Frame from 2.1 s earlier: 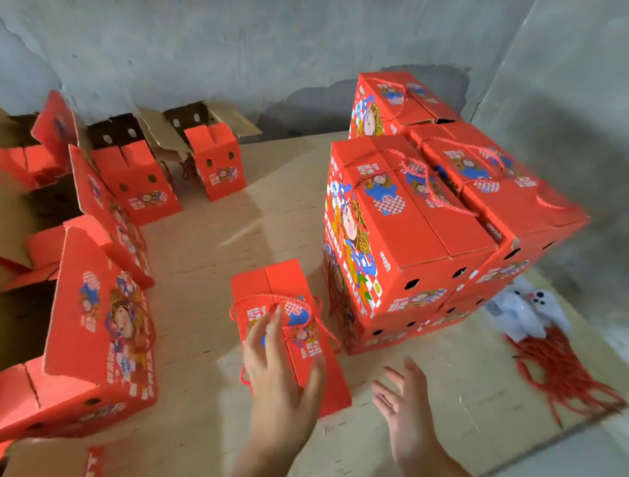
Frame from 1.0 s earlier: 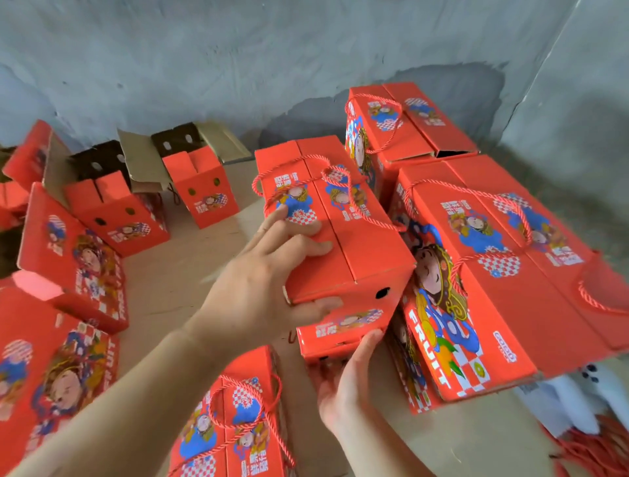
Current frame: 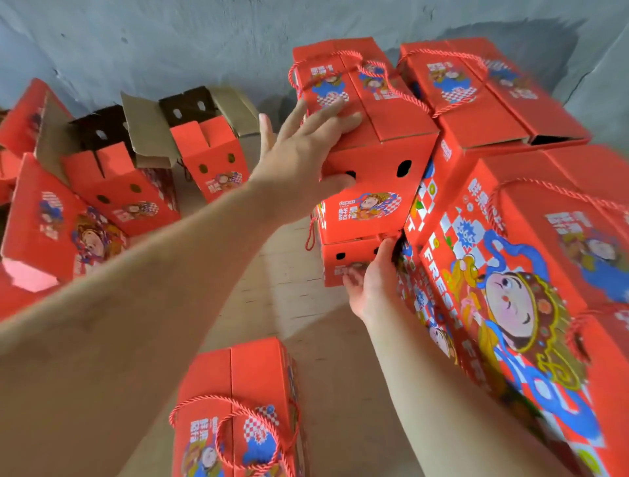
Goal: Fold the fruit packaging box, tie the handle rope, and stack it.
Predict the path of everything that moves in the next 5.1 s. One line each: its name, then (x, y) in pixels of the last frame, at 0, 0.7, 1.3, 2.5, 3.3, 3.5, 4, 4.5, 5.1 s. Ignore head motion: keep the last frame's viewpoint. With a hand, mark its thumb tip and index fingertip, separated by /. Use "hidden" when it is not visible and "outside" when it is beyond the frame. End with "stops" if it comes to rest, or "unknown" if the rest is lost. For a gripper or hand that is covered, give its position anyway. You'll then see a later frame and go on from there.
red fruit box with rope handles: (349, 258) (321, 242) stops
red fruit box with rope handles: (239, 418) (257, 452) (330, 388) (397, 318) stops
left hand: (351, 180)/(353, 112) (216, 458)/(211, 421) (318, 432)/(303, 391) outside outside outside outside outside outside
right hand: (387, 234)/(374, 245) (267, 452)/(270, 427) outside/(395, 423) outside outside outside outside outside outside

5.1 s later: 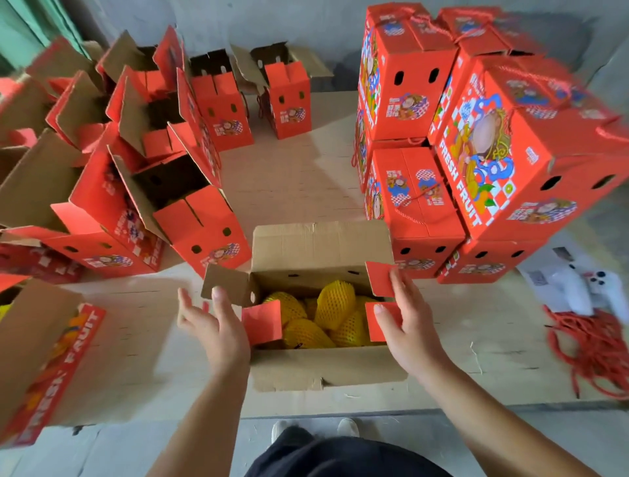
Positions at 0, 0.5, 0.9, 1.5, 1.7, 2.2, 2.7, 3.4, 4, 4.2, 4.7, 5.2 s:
red fruit box with rope handles: (319, 313) (328, 307) (331, 320) (329, 324) (328, 324) (332, 328) (338, 334) (333, 325) (328, 319) (324, 316) stops
left hand: (215, 292)/(191, 287) (262, 287)/(251, 262) (262, 278)/(265, 264) (293, 307)/(288, 268) (295, 300)/(286, 269) (307, 302)/(295, 258) (298, 293)/(305, 288) (282, 298)/(307, 289) (258, 257)/(294, 269) (289, 293)/(291, 297) (312, 356)/(304, 301) (320, 346)/(307, 276)
right hand: (378, 302)/(393, 268) (375, 279)/(392, 277) (385, 275)/(381, 263) (356, 305)/(369, 260) (356, 303)/(367, 258) (362, 298)/(374, 259) (393, 323)/(408, 306) (424, 357)/(383, 317) (390, 307)/(413, 285) (361, 334)/(376, 298) (358, 362)/(376, 300) (345, 355)/(374, 282)

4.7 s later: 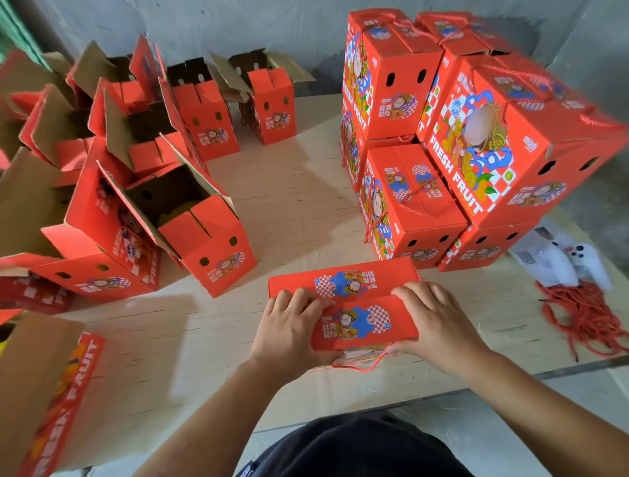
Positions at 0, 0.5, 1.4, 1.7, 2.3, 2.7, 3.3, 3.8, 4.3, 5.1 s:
red fruit box with rope handles: (346, 313) (346, 311) (349, 326) (349, 325) (360, 309) (360, 308) (360, 310) (350, 313) (347, 286) (344, 263)
left hand: (345, 355)/(328, 302) (353, 343)/(328, 277) (342, 255)/(340, 220) (314, 300)/(286, 267) (348, 269)/(340, 267) (328, 289)/(319, 313) (310, 294)/(308, 287) (367, 252)/(363, 237) (299, 248)/(307, 245) (289, 291)/(307, 299)
right hand: (388, 355)/(397, 293) (378, 349)/(394, 275) (376, 300)/(409, 335) (359, 308)/(354, 304) (378, 303)/(383, 282) (357, 291)/(347, 290) (341, 304)/(332, 286) (335, 256)/(308, 261) (365, 166)/(357, 196) (351, 96)/(328, 127)

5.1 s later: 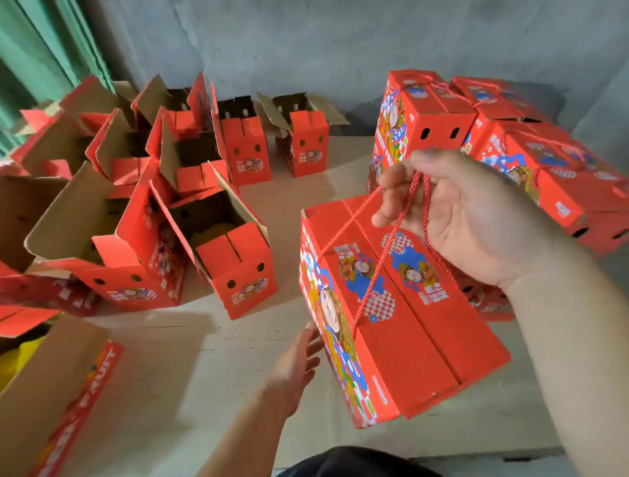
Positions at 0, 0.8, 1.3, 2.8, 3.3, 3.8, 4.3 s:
red fruit box with rope handles: (388, 310) (356, 358) (349, 348) (411, 199) (423, 223) (433, 210) (434, 203)
left hand: (311, 324)/(327, 333) (306, 284)/(299, 304) (303, 300)/(298, 306) (451, 117)/(438, 126) (457, 166)/(446, 178) (461, 164)/(460, 170) (469, 177)/(479, 180)
right hand: (410, 162)/(385, 186) (401, 352)/(414, 355) (422, 337)/(421, 344) (519, 229)/(515, 203) (483, 252)/(524, 222) (534, 204)/(563, 177) (479, 172)/(486, 154)

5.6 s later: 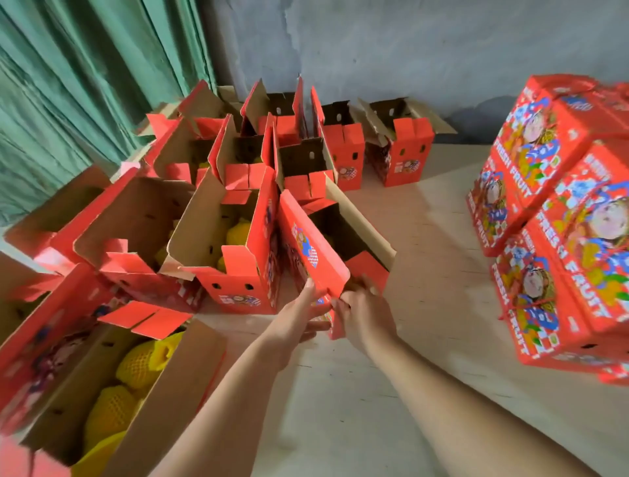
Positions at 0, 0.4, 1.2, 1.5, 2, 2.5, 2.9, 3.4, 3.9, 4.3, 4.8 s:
red fruit box with rope handles: (334, 251) (377, 312) (481, 387) (480, 384) (501, 396) (483, 389) (489, 391) (486, 390) (484, 387) (481, 387) (479, 388)
left hand: (311, 278)/(330, 290) (333, 312)/(315, 290) (441, 368)/(421, 365) (439, 357)/(419, 360) (457, 351)/(422, 314) (469, 364)/(437, 323) (460, 366)/(426, 320) (457, 369)/(451, 355) (485, 433)/(458, 364) (427, 354)/(425, 337) (450, 358)/(428, 337)
right hand: (333, 295)/(333, 294) (451, 342)/(437, 340) (551, 388)/(557, 395) (537, 381)/(552, 390) (585, 379)/(573, 385) (538, 381)/(539, 344) (540, 396)/(538, 345) (535, 410)/(534, 377) (526, 384)/(529, 337) (512, 414)/(553, 430) (461, 356)/(458, 314)

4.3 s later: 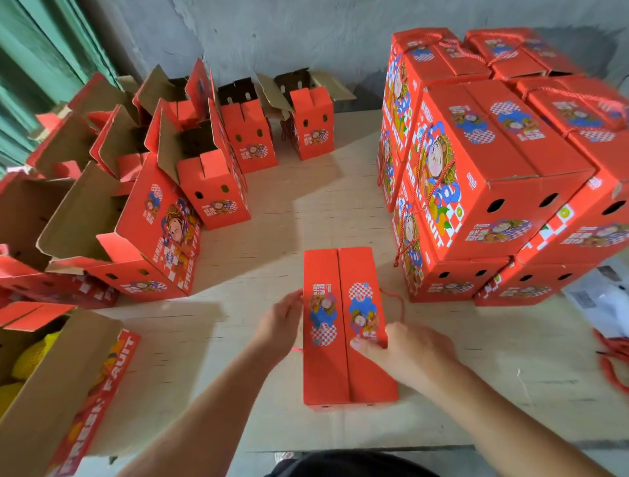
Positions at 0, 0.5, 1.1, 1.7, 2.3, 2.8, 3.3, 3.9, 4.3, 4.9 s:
red fruit box with rope handles: (346, 325) (345, 326) (344, 325) (344, 326) (344, 329) (342, 328) (337, 329) (339, 331) (319, 340) (315, 309)
left hand: (300, 305)/(303, 291) (310, 303)/(305, 290) (298, 301)/(313, 290) (299, 324)/(325, 338) (330, 292)/(310, 271) (300, 308)/(298, 327) (321, 290)/(317, 282) (295, 307)/(290, 294) (337, 287)/(342, 290) (269, 283)/(279, 291)
right hand: (352, 340)/(391, 347) (319, 300)/(322, 264) (318, 347)/(316, 301) (370, 320)/(358, 341) (334, 321)/(326, 306) (335, 323)/(327, 312) (318, 325)/(306, 320) (297, 331)/(303, 308) (308, 317)/(298, 314) (265, 132)/(253, 147)

